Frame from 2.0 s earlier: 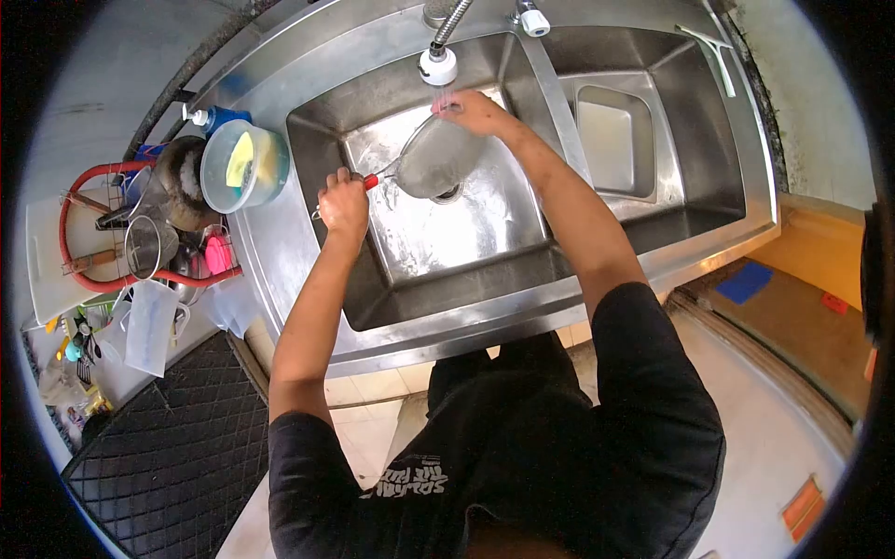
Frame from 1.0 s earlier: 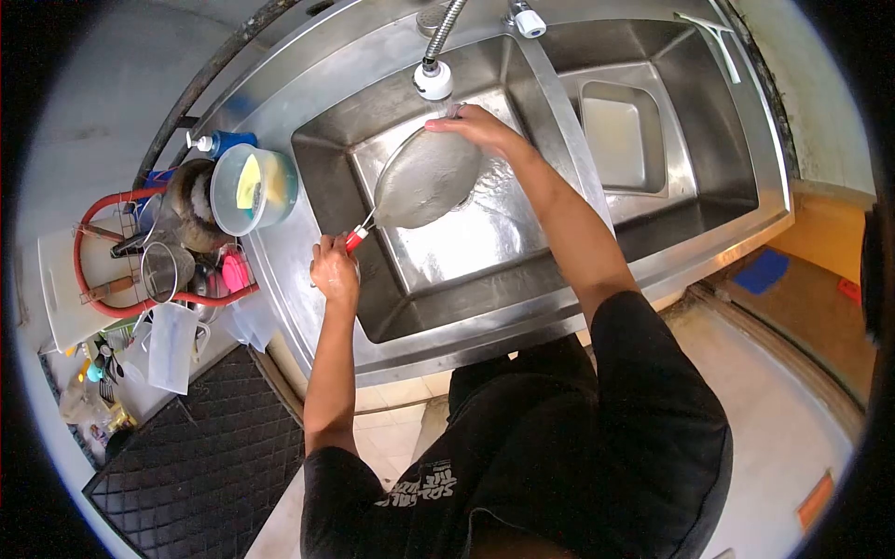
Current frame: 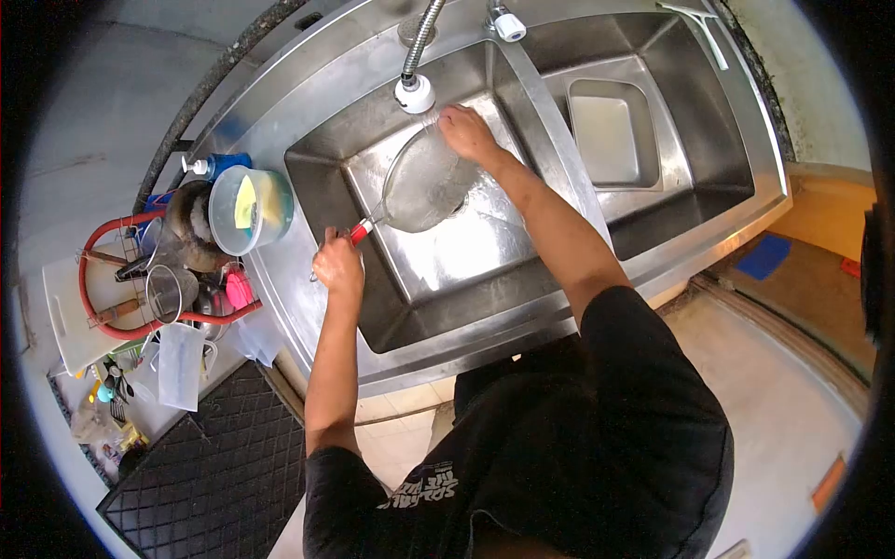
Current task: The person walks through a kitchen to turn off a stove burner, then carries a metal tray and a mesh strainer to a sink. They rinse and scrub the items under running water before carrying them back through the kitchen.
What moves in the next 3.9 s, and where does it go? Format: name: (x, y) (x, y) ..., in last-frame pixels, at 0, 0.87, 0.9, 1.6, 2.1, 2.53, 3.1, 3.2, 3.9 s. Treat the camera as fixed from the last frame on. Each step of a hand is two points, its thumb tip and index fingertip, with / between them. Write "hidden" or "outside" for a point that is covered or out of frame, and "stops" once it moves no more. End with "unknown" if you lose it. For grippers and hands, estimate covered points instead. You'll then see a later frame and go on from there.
mesh strainer with red handle: (427, 179) (424, 200) (424, 199) (420, 167) (430, 154) (437, 149) (436, 159) (434, 161) (445, 138)
white spray head on flexible faucet: (414, 94) (414, 94) (414, 94) (414, 94) (404, 100) (408, 123) (420, 115) (416, 114) (426, 97)
left hand: (345, 242)/(344, 240) (376, 283)/(365, 284) (380, 282)/(369, 284) (421, 250)/(410, 251) (410, 204)/(423, 216) (421, 184)/(436, 187) (417, 212)/(433, 215) (417, 212)/(433, 215) (443, 182)/(454, 191)
right hand: (433, 127)/(435, 126) (436, 132)/(436, 146) (435, 127)/(434, 141) (436, 116)/(432, 120) (393, 91)/(394, 75) (390, 121)/(401, 100) (401, 118)/(419, 93) (399, 120)/(416, 94) (433, 152)/(434, 156)

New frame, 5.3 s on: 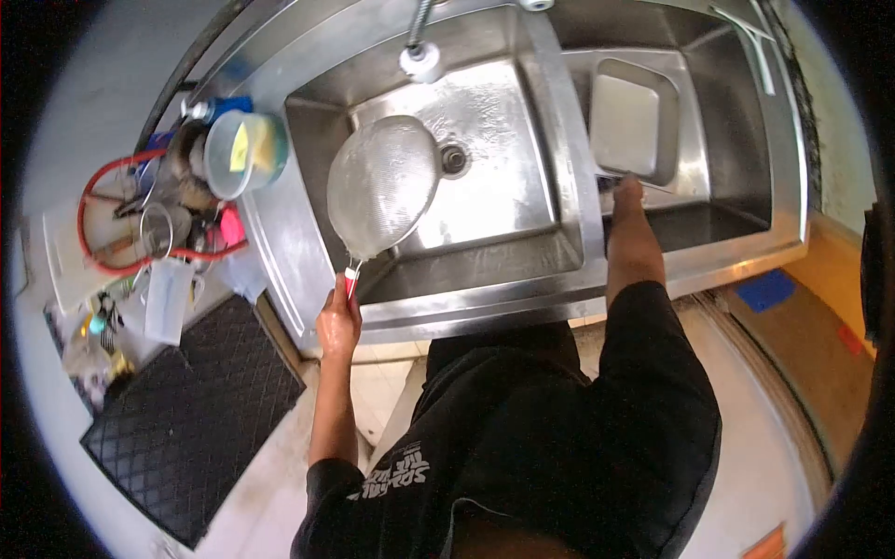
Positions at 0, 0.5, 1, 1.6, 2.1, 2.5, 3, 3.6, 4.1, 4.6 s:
mesh strainer with red handle: (382, 186) (296, 250) (280, 247) stops
deep rectangular metal tray: (633, 122) (704, 120) (516, 169) (441, 138) (438, 136) (401, 140) (445, 131) (448, 138) stops
steel wool scrubber: hidden (246, 167) (246, 167) (249, 165) (246, 169) (278, 135) (358, 109) (423, 95) (443, 116) (481, 108)
left hand: (351, 296)/(339, 273) (327, 349)/(334, 347) (297, 337)/(307, 338) (237, 150)/(235, 159) (234, 165)/(225, 164) (262, 148)/(244, 149) (402, 145)/(386, 144) (402, 163)/(396, 168) (396, 157)/(399, 170) (403, 166)/(394, 166)
right hand: (622, 170)/(624, 173) (774, 176)/(773, 185) (611, 173)/(631, 161) (490, 151)/(491, 146) (474, 132)/(486, 124) (343, 134)/(336, 142) (480, 78)/(497, 66) (411, 97)/(418, 91) (434, 126)/(441, 116) (485, 125)/(481, 118)

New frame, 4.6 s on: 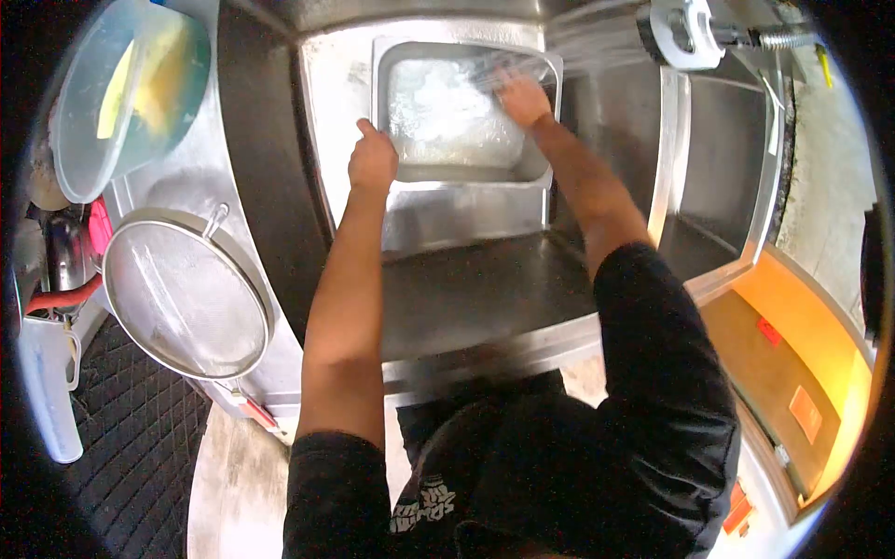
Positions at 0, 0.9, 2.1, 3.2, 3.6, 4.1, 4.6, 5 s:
deep rectangular metal tray: (466, 113) (480, 126) (456, 100) (421, 87) (429, 80) (436, 79) (430, 78) (429, 76)
steel wool scrubber: (496, 74) (410, 180) (542, 166) (461, 45) (397, 69) (363, 93) (355, 73) (353, 78)
left hand: (383, 135)/(366, 133) (396, 130)/(373, 133) (372, 135)/(347, 110) (416, 81)/(377, 63) (351, 88)/(324, 89) (356, 91)/(343, 96) stops
right hand: (505, 98)/(499, 88) (423, 194)/(421, 179) (545, 173)/(550, 159) (462, 64)/(451, 43) (403, 82)/(399, 53) (368, 98)/(363, 81) (364, 81)/(361, 59) (367, 77)/(355, 60)

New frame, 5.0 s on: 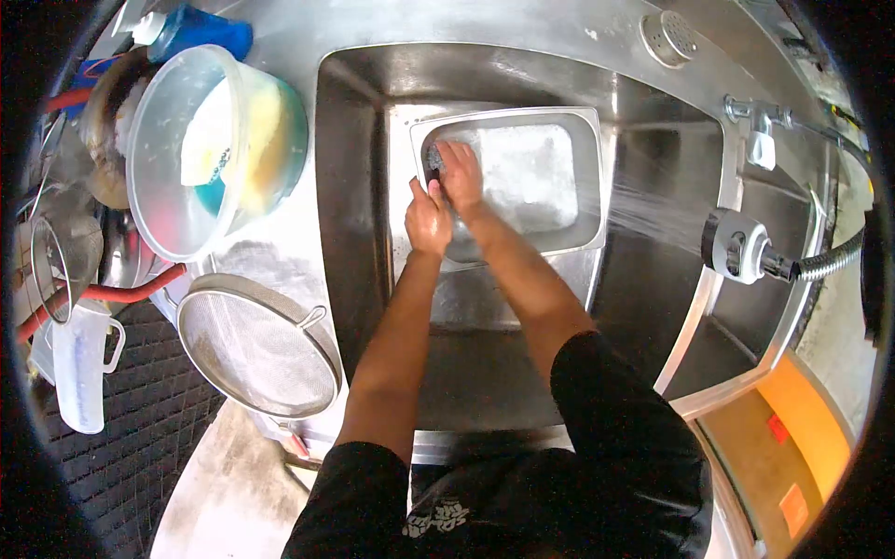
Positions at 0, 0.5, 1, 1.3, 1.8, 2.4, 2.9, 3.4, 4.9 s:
deep rectangular metal tray: (509, 182) (507, 187) (513, 193) (511, 188) (540, 186) (545, 177) (546, 178) (542, 172) (553, 194)
steel wool scrubber: (435, 159) (577, 150) (463, 158) (447, 170) (458, 140) (479, 159) (573, 181) (594, 186) (554, 150)
left hand: (435, 185)/(421, 182) (435, 187)/(420, 183) (429, 185)/(425, 180) (410, 187)/(432, 190) (460, 216)/(453, 201) (478, 191)/(466, 182) (489, 188)/(488, 157) (528, 169)/(495, 147) (484, 223)/(490, 207)
right hand: (449, 163)/(439, 144) (563, 175)/(557, 159) (473, 185)/(470, 162) (437, 194)/(449, 170) (462, 164)/(461, 137) (480, 181)/(482, 154) (570, 199)/(568, 181) (595, 200)/(594, 192) (566, 156)/(557, 148)

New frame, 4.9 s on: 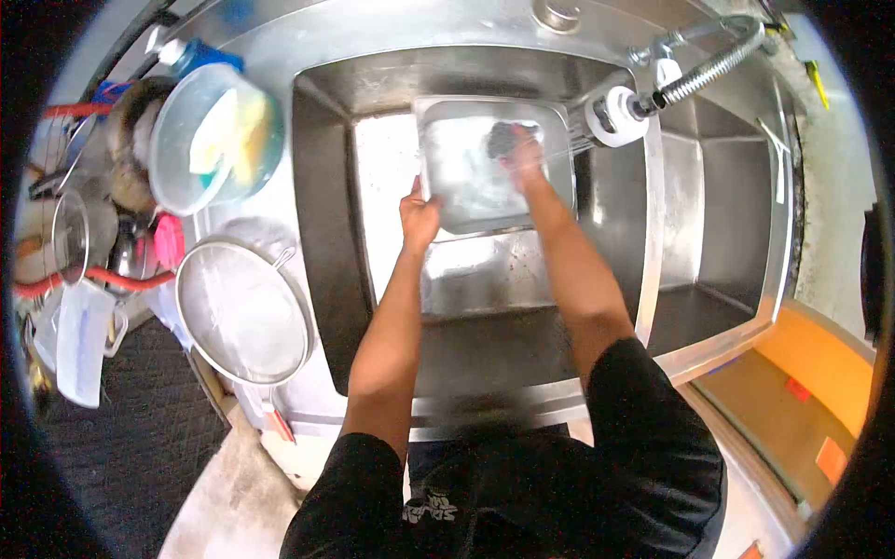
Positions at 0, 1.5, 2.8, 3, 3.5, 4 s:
deep rectangular metal tray: (494, 165) (518, 190) (529, 195) (523, 167) (549, 208) (553, 230)
steel wool scrubber: (502, 141) (187, 133) stops
left hand: (436, 198)/(441, 185) (628, 159)/(610, 144) (568, 160)/(513, 127) (568, 136)/(540, 83) (583, 142)/(559, 104) (564, 137)/(540, 119)
right hand: (504, 136)/(498, 133) (635, 163)/(605, 156) (586, 157)/(567, 159) (576, 145)/(558, 150) (594, 154)/(571, 165) (611, 208)/(592, 208)

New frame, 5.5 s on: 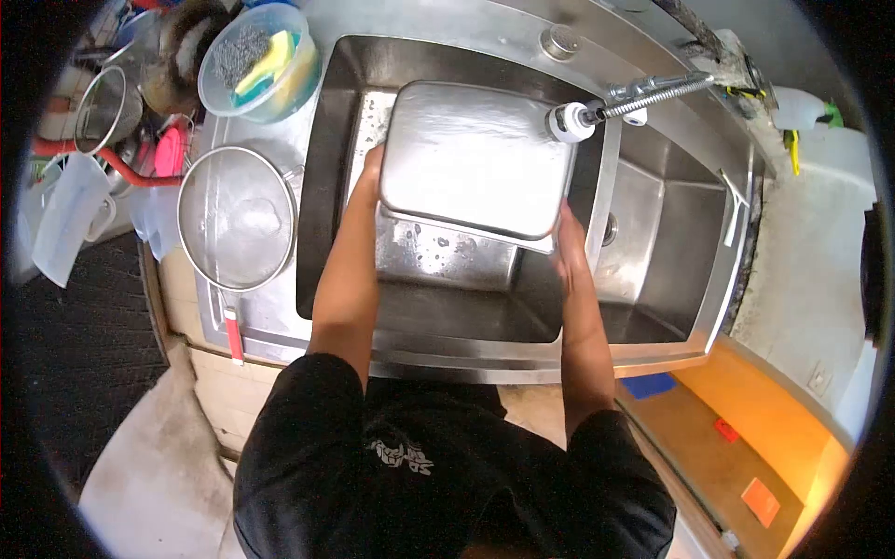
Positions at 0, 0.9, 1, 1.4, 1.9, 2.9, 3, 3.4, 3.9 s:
deep rectangular metal tray: (475, 162) (484, 160) (485, 146) (504, 161) (535, 184) (467, 195) (458, 183) (478, 169) (453, 218)
left hand: (393, 137)/(407, 149) (474, 133)/(440, 143) (493, 115)/(453, 123) (543, 106)/(537, 89) (509, 131)/(491, 117) (437, 181)/(405, 189) (468, 220)/(425, 209) (422, 236)/(407, 192) (342, 219)/(357, 196)
right hand: (563, 199)/(549, 204) (533, 124)/(520, 129) (554, 128)/(542, 129) (585, 140)/(562, 147) (619, 223)/(593, 211) (556, 145)/(528, 152) (545, 149)/(532, 156) (545, 198)/(568, 195) (543, 222)/(545, 223)

